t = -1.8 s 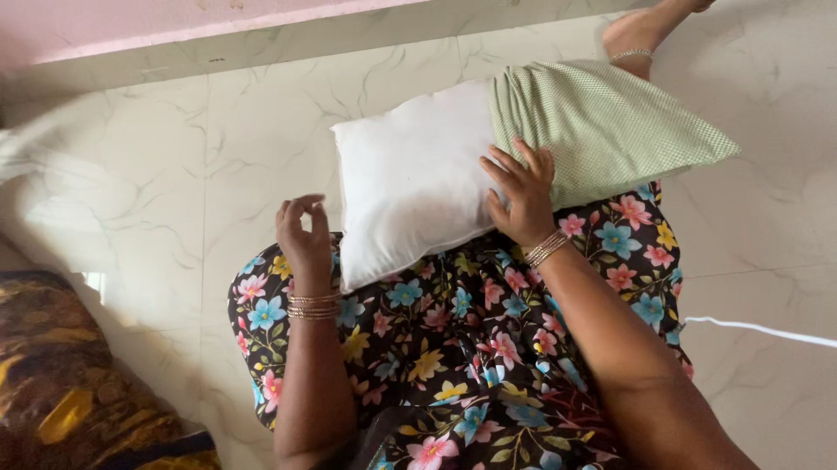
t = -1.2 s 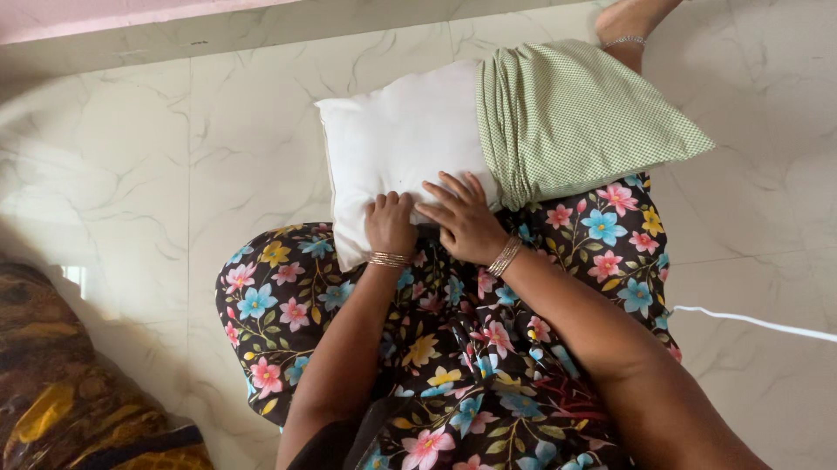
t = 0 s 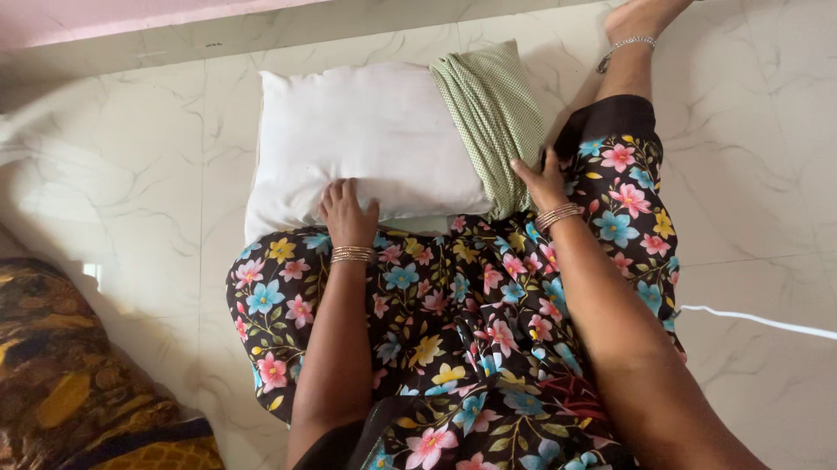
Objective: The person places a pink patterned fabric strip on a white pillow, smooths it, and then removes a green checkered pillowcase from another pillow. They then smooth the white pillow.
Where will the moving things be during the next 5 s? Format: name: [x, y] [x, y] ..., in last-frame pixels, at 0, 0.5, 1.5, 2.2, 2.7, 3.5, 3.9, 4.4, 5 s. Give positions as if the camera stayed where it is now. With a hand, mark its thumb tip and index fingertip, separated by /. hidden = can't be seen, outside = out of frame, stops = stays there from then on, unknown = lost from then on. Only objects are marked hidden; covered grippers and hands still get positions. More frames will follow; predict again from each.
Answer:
white pillow: [392, 141] [392, 148] [335, 165] [325, 175] [320, 176] [336, 168] [397, 129] [399, 113] [403, 110]
green checkered pillowcase: [494, 124] [485, 138] [412, 165] [422, 194] [513, 187] [512, 158] [576, 148] [670, 144] [619, 134]
left hand: [370, 201]/[348, 182] [419, 240]/[363, 198] [328, 95]/[319, 63] [378, 178]/[359, 190] [358, 172]/[342, 187] [336, 177]/[303, 158] [341, 196]/[303, 177] [367, 204]/[332, 179] [376, 210]/[345, 184]
right hand: [517, 160]/[550, 143] [496, 182]/[499, 159] [476, 236]/[466, 226] [504, 208]/[504, 174] [759, 174]/[735, 158] [585, 165]/[590, 148] [678, 153]/[656, 129] [805, 127]/[780, 99] [540, 188]/[548, 146]

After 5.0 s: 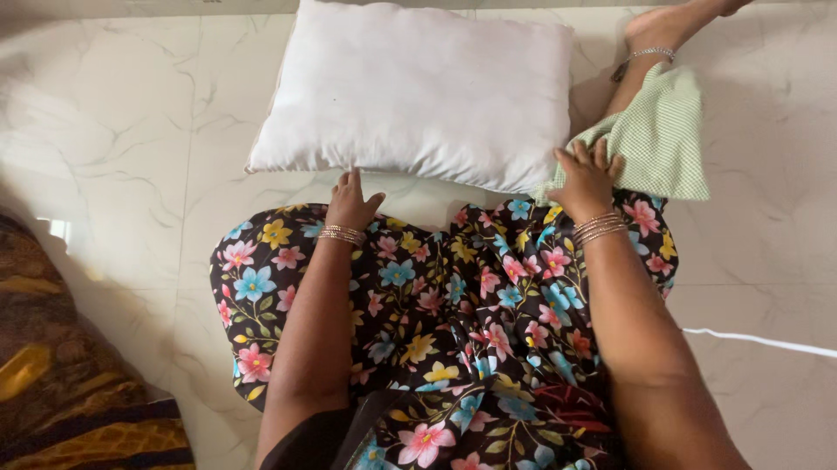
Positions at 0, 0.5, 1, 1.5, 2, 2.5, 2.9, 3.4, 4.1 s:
white pillow: [418, 94] [418, 94] [418, 96] [437, 96] [432, 88] [439, 93] [433, 84] [427, 68] [432, 76]
green checkered pillowcase: [650, 141] [667, 115] [687, 99] stops
left hand: [383, 196]/[353, 165] [384, 198]/[356, 167] [321, 159]/[271, 128] [364, 187]/[328, 171] [359, 180]/[318, 146] [416, 198]/[410, 140] [388, 192]/[340, 123] [350, 173]/[305, 110] [348, 167]/[329, 111]
right hand: [553, 188]/[565, 146] [620, 181]/[676, 141] [650, 171]/[673, 182] [595, 152]/[634, 133] [458, 250]/[473, 258] [463, 186]/[457, 135] [501, 167]/[532, 106] [517, 152]/[555, 91] [502, 161]/[537, 103]

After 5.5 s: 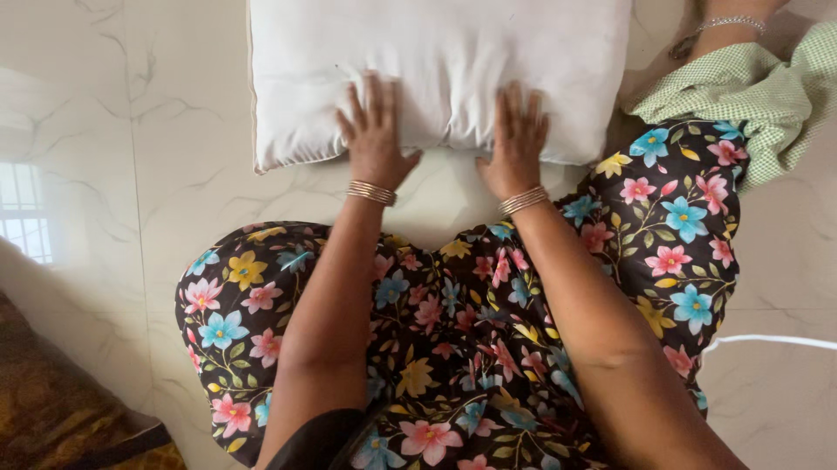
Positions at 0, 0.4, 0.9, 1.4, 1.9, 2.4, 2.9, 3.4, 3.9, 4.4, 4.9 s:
white pillow: [435, 52] [435, 49] [385, 96] [350, 88] [351, 93] [339, 92] [347, 82] [342, 89] [364, 89] [361, 88] [359, 94]
left hand: [417, 159]/[387, 86] [390, 147]/[337, 78] [388, 128]/[366, 89] [422, 137]/[391, 98] [428, 136]/[395, 97] [418, 139]/[384, 100] [412, 142]/[378, 103] [407, 140]/[374, 106] [420, 142]/[388, 108] stops
right hand: [478, 157]/[505, 93] [528, 145]/[572, 80] [438, 214]/[451, 201] [437, 111]/[456, 70] [506, 93]/[537, 68] [464, 258]/[474, 229] [449, 261]/[448, 258] [404, 191]/[403, 152] [521, 81]/[544, 60] [416, 146]/[433, 102] [530, 88]/[546, 71]

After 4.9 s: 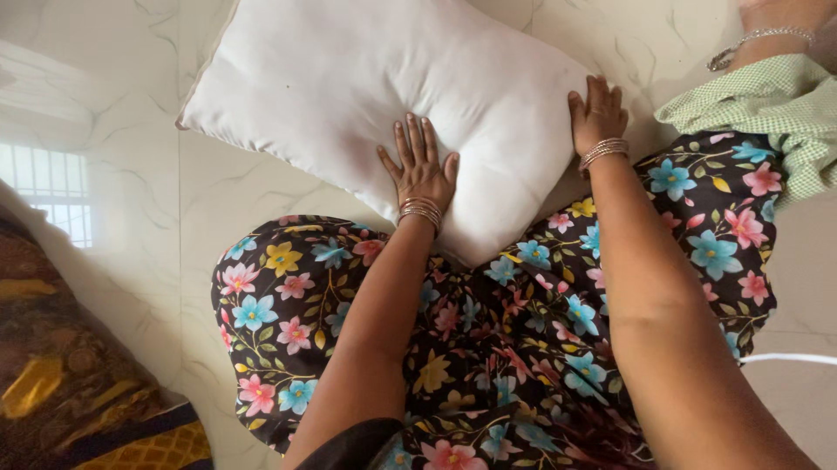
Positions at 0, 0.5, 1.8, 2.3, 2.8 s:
white pillow: [392, 99] [398, 99] [387, 91] [392, 80] [389, 72]
left hand: [455, 154]/[424, 119] [451, 159]/[420, 122] [371, 170]/[300, 136] [353, 157]/[313, 136] [290, 141]/[255, 150]
right hand: [569, 96]/[587, 77] [443, 201]/[455, 163] [481, 178]/[529, 140] [549, 177]/[542, 146] [510, 187]/[533, 146]

